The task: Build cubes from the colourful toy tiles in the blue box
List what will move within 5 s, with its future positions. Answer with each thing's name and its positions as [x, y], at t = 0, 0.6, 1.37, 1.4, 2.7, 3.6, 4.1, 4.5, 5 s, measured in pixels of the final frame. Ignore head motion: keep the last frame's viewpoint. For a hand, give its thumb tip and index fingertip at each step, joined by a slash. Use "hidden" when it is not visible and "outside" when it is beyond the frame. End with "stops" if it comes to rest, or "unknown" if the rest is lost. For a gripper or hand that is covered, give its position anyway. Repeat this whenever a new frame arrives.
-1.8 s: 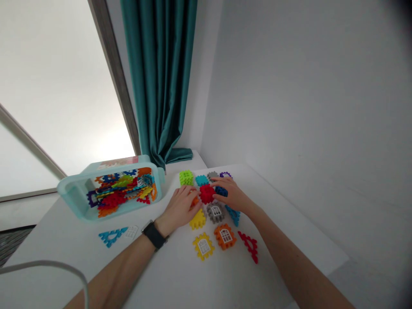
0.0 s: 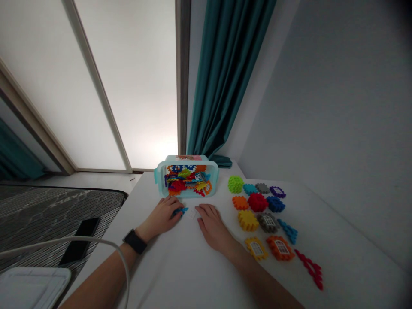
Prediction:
grey square tile with white window: [199, 177] [198, 177] [199, 187] [199, 188] [195, 213] stops
left hand: [181, 213]/[184, 211] [180, 213]/[183, 211] [180, 209]/[183, 208] [180, 209]/[183, 207] [191, 216]/[191, 206] [193, 220]/[192, 206] [191, 219]/[191, 203] [193, 223]/[192, 207] [193, 222]/[192, 207]
right hand: [201, 220]/[194, 210] [196, 191]/[191, 180] [201, 194]/[196, 183] [201, 195]/[196, 185] [198, 213]/[196, 206] [196, 215]/[196, 203] [198, 212]/[199, 201] stops

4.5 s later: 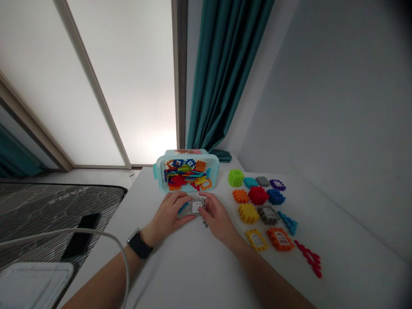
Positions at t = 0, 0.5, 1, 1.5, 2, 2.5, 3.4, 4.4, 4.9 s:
left hand: [194, 217]/[193, 201] [194, 216]/[192, 201] [195, 218]/[193, 203] [192, 213]/[190, 197] [193, 215]/[191, 202] [191, 204]/[192, 209] [193, 213]/[195, 200] [193, 214]/[192, 199] [196, 216]/[194, 201]
right hand: [199, 209]/[198, 196] [199, 207]/[199, 195] [199, 207]/[200, 194] [200, 216]/[197, 194] [203, 212]/[196, 206] [199, 206]/[200, 214] [206, 209]/[197, 205] [200, 214]/[197, 208] [203, 216]/[200, 210]

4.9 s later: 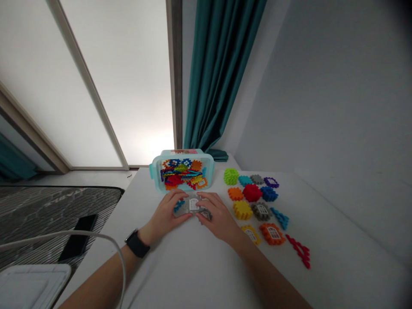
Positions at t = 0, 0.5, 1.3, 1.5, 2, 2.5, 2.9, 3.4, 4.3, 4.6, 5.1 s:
grey square tile with white window: [194, 203] [219, 212] [263, 209] stops
light blue triangle tile: [178, 205] [178, 205] [178, 205] [178, 205] [178, 205] [178, 205] [178, 205] [178, 205] [181, 204] [189, 208] [189, 207]
left hand: [191, 213]/[189, 199] [218, 225]/[215, 208] [252, 212]/[256, 207] [252, 212]/[257, 207] [252, 212]/[255, 211] [247, 210]/[248, 210] [206, 197]/[208, 199] [179, 203]/[181, 203] [178, 212]/[182, 202] [185, 216]/[187, 204] [186, 212]/[188, 206]
right hand: [198, 214]/[195, 208] [227, 222]/[222, 216] [273, 217]/[266, 209] [272, 217]/[264, 208] [272, 217]/[266, 210] [270, 214]/[263, 204] [233, 213]/[224, 201] [202, 224]/[194, 212] [198, 220]/[190, 211] [200, 212]/[194, 206] [201, 209]/[199, 210]

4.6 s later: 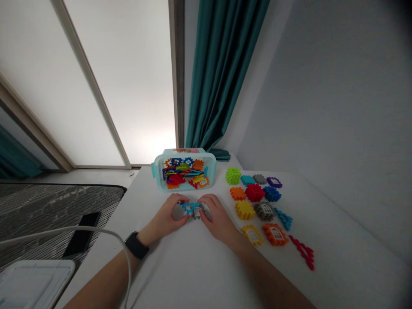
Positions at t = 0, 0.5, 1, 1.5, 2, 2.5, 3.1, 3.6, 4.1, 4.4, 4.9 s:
left hand: [187, 216]/[188, 204] [188, 211]/[190, 205] [187, 210]/[189, 202] [184, 207]/[188, 207] [191, 223]/[191, 195] [192, 227]/[192, 196] [188, 225]/[192, 197] [190, 226]/[192, 198] [193, 224]/[194, 206] [190, 217]/[191, 198] [191, 226]/[195, 199]
right hand: [201, 211]/[196, 205] [202, 208]/[201, 210] [204, 203]/[203, 205] [201, 208]/[199, 197] [201, 204]/[200, 207] [200, 205]/[199, 207] [202, 212]/[196, 210] [203, 213]/[197, 210] [201, 214]/[195, 212] [202, 207]/[199, 209] [199, 206]/[198, 212]

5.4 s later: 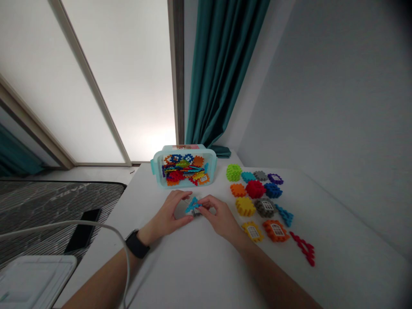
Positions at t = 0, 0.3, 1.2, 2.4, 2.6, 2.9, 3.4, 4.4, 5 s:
light blue triangle tile: [193, 205] [192, 206] [194, 208] [275, 207] [294, 212] [290, 215] [286, 214] stops
left hand: [192, 218]/[193, 194] [191, 222]/[192, 194] [192, 223]/[191, 194] [275, 223]/[271, 193] [286, 223]/[285, 198] [281, 217]/[286, 202] [283, 212]/[286, 201] [279, 209]/[281, 202] [241, 202]/[242, 199]
right hand: [198, 208]/[197, 207] [201, 210]/[196, 209] [200, 212]/[197, 206] [284, 212]/[279, 203] [300, 216]/[295, 207] [303, 222]/[297, 215] [295, 219]/[289, 214] [300, 218]/[292, 209] [259, 211]/[246, 201]

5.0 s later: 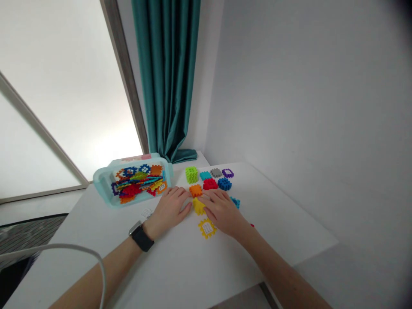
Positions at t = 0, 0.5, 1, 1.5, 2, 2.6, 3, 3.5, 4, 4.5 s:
grey square tile with white window: [155, 220] [155, 220] [154, 220] [154, 225] [152, 221] [148, 217] [150, 217] [143, 218] stops
left hand: [191, 204]/[193, 201] [145, 227]/[149, 215] [139, 224]/[145, 217] [150, 236]/[151, 221] [149, 233]/[146, 219] [145, 227]/[142, 213] [145, 227]/[142, 213] [137, 230]/[135, 213] [135, 231]/[134, 215] [136, 229]/[136, 212]
right hand: [207, 207]/[196, 201] [168, 223]/[161, 217] [158, 226]/[153, 219] [157, 235]/[151, 220] [148, 221]/[150, 210] [150, 219]/[151, 208] [149, 219]/[151, 208] [152, 228]/[143, 217] [151, 226]/[144, 218] [153, 226]/[144, 222]

